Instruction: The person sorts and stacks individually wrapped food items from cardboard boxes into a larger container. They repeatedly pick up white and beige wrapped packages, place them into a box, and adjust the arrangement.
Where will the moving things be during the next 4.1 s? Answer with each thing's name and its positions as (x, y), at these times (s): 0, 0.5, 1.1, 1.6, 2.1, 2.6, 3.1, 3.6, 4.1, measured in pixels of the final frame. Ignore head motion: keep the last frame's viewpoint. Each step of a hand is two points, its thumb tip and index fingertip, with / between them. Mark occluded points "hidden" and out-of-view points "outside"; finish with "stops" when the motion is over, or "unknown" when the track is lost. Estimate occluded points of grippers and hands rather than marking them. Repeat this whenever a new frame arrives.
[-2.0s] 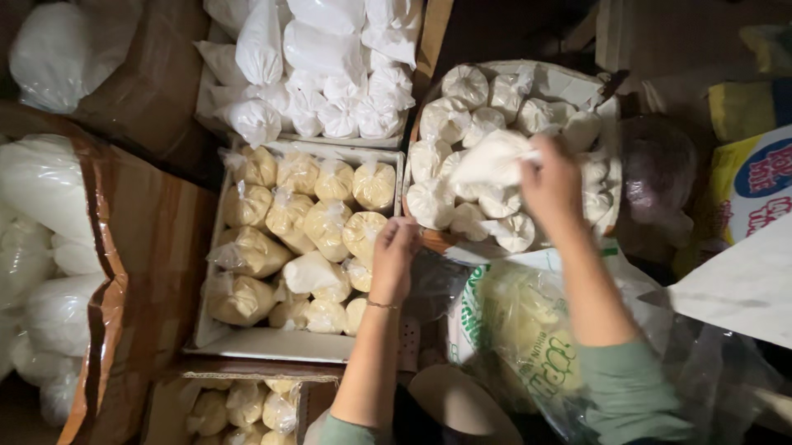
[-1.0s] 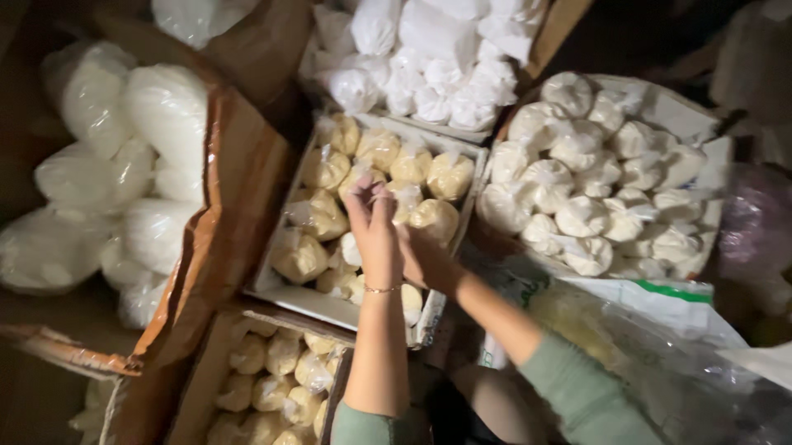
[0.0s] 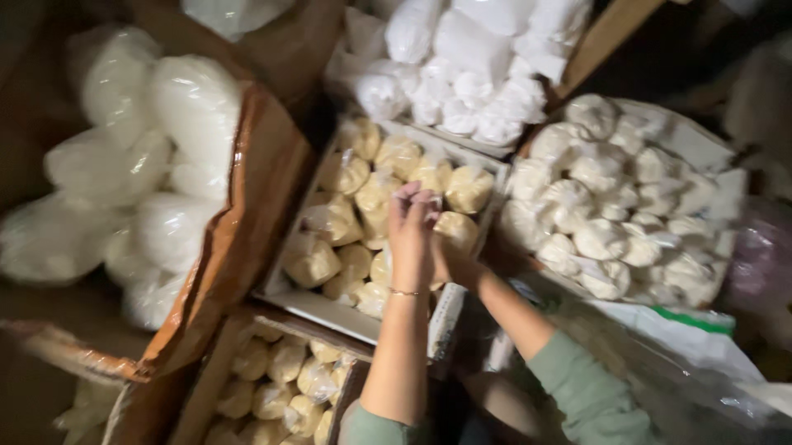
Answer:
small off-white powder packet: (476, 247) (622, 192) (711, 280) (654, 281) (710, 279) (710, 279) (710, 279) hidden hidden
shallow white box of yellow packets: (381, 232) (381, 232) (381, 232) (381, 232) (381, 232) (388, 225) (388, 219) (396, 215) (399, 213)
left hand: (423, 194)/(419, 182) (444, 209)/(441, 201) (450, 213)/(448, 207) (450, 215)/(447, 206) (432, 242)/(418, 223) (303, 299)/(257, 312) (307, 296)/(292, 295) (314, 298)/(298, 294) (323, 312)/(295, 303)
right hand: (404, 265)/(401, 248) (646, 203)/(657, 200) (732, 281)/(750, 278) (627, 282)/(646, 263) (448, 312)/(445, 283) (443, 299)/(441, 296) (439, 293)/(436, 286) (445, 296)/(439, 287) (441, 291)/(442, 286)

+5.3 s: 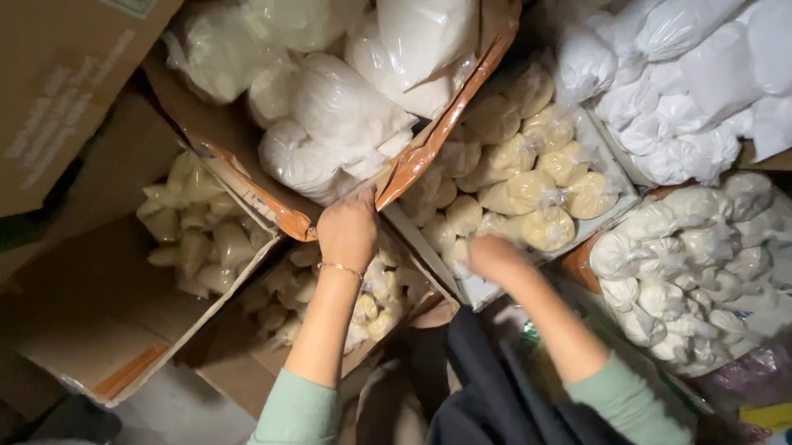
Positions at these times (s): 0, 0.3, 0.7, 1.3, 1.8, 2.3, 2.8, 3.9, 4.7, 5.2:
cardboard box with orange-taped rim: (340, 99) (342, 97) (352, 81) (352, 63) (362, 48) (360, 38) (365, 38) (361, 1) stops
large knotted bag of white flour: (344, 109) (344, 109) (344, 109) (344, 109) (344, 109) (348, 114) (362, 117) (354, 115) (363, 102) (383, 79)
left hand: (368, 198)/(368, 195) (373, 199)/(374, 192) (373, 194)/(373, 189) (375, 194)/(376, 195) (380, 190)/(381, 193) (378, 185)/(378, 184) (379, 184)/(376, 181) (307, 116)/(306, 110) (313, 122)/(308, 114) (313, 109)/(308, 96)
right hand: (461, 256)/(473, 253) (416, 125)/(427, 105) (413, 137)/(428, 131) (422, 144)/(435, 143) (322, 47)/(325, 37) (326, 83)/(323, 51) (411, 91)/(409, 73) (404, 88)/(399, 75) (413, 59)/(419, 51) (442, 20)/(436, 16)

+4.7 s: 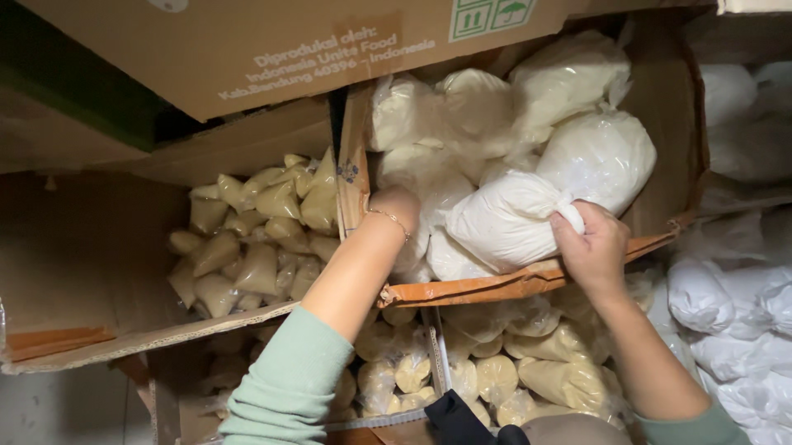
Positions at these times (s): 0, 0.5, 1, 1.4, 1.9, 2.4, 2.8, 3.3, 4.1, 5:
large knotted bag of white flour: (510, 222) (527, 214) (506, 219) (315, 298) (245, 363) (87, 417) (37, 433) (48, 421) (117, 385) hidden
left hand: (406, 216)/(403, 207) (415, 206)/(415, 193) (404, 267)/(403, 191) (330, 356)/(287, 279) (243, 416)/(223, 352) outside/(81, 408) outside/(67, 420) (108, 413)/(107, 384) (146, 379)/(148, 364) (67, 357)/(17, 328)
right hand: (555, 213)/(561, 211) (590, 198)/(582, 193) (594, 191)/(565, 160) (397, 271)/(369, 246) (316, 343)/(312, 340) (177, 358)/(182, 352) (98, 358)/(94, 362) (67, 374)/(65, 377) (110, 381)/(114, 380) (349, 286)/(338, 280)

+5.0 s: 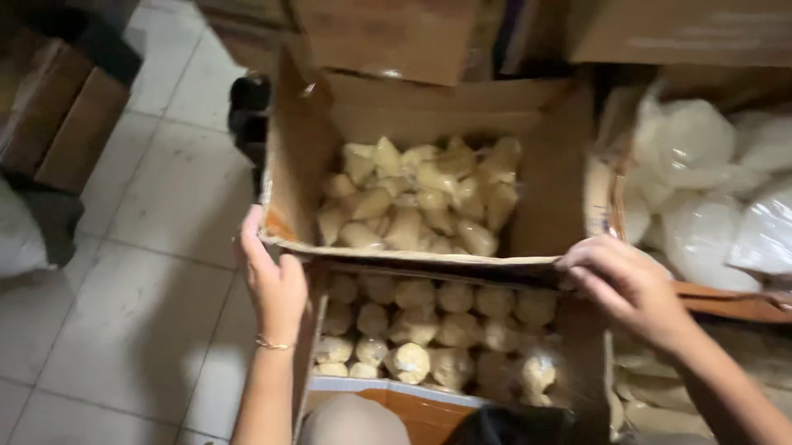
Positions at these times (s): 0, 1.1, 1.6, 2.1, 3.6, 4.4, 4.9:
cardboard box with orange-taped rim: (705, 192) (706, 212) (740, 210) (736, 215) (788, 199) (775, 201) (782, 198)
medium bag of white powder: hidden (592, 237) (592, 237) (600, 233) (649, 226) stops
medium bag of white powder: hidden (649, 278) (649, 278) (649, 278) (651, 268) (769, 214) (760, 235)
left hand: (282, 256)/(260, 215) (647, 333)/(649, 321) (648, 337)/(649, 320) (644, 342)/(648, 314) (629, 173)/(661, 153) (667, 221)/(643, 216) (654, 186)/(662, 174)
right hand: (577, 271)/(568, 263) (727, 346)/(736, 347) (604, 245)/(594, 227) (603, 194)/(603, 196) (632, 310)/(606, 295) outside (768, 242)/(757, 244)

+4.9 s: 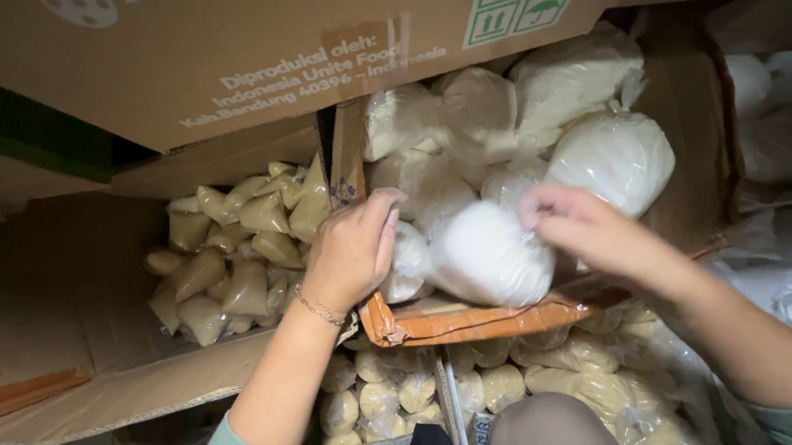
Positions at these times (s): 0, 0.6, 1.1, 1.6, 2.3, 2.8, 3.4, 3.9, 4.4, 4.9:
medium bag of white powder: (491, 253) (465, 264) (474, 266) stops
medium bag of cream powder: (403, 177) (403, 177) (396, 184) stops
large glossy bag of white powder: (613, 163) (613, 163) (613, 163) (613, 163) (613, 163) (613, 163) (613, 163) (583, 191) (585, 230) (403, 226)
left hand: (395, 216)/(399, 199) (357, 200)/(360, 173) (344, 194)/(341, 169) (345, 193)/(346, 173) (350, 194)/(351, 174) (349, 197)/(350, 175) (351, 199)/(350, 174) (360, 201)/(358, 176) (360, 200)/(360, 181) (353, 198)/(352, 176)
right hand: (539, 226)/(531, 231) (488, 279)/(483, 269) (425, 194)/(415, 167) (388, 173)/(393, 166) (439, 213)/(434, 203) (445, 201)/(439, 192) (447, 200)/(439, 191) (565, 141)/(575, 117) (582, 205)/(590, 173) (389, 219)/(389, 185)

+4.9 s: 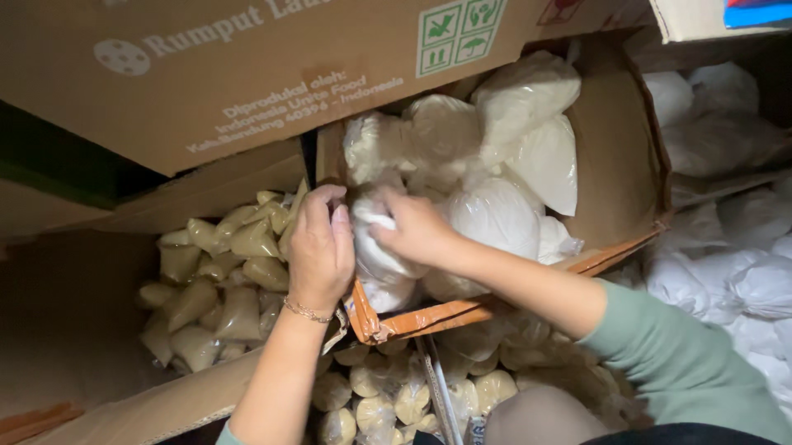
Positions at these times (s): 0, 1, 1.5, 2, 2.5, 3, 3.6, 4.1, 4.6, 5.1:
large glossy bag of white powder: (386, 232) (414, 221) (414, 221) (429, 227) (514, 213) (655, 342) (579, 346) (565, 341) stops
large glossy bag of white powder: (495, 220) (525, 237) (532, 230) (550, 199) (781, 252) (657, 286) (641, 310) hidden hidden hidden
large bag of cream powder: (526, 99) (526, 99) (526, 99) (526, 99) (526, 99) (526, 99) (526, 99) (526, 99) (512, 105) (507, 114)
left hand: (340, 208)/(338, 189) (368, 226)/(368, 209) (378, 230)/(389, 194) (437, 241)/(434, 198) (515, 248)/(529, 232) (734, 388)/(733, 387) (582, 325)/(602, 311) (580, 308)/(571, 298) (402, 161)/(410, 145) (397, 154)/(392, 148)
right hand: (373, 229)/(372, 200) (544, 247)/(560, 234) (555, 228)/(563, 213) (593, 196)/(588, 196) outside (682, 310)/(677, 301) (598, 214)/(611, 199) (543, 73)/(552, 66) (528, 94)/(555, 70) (509, 120)/(541, 106)

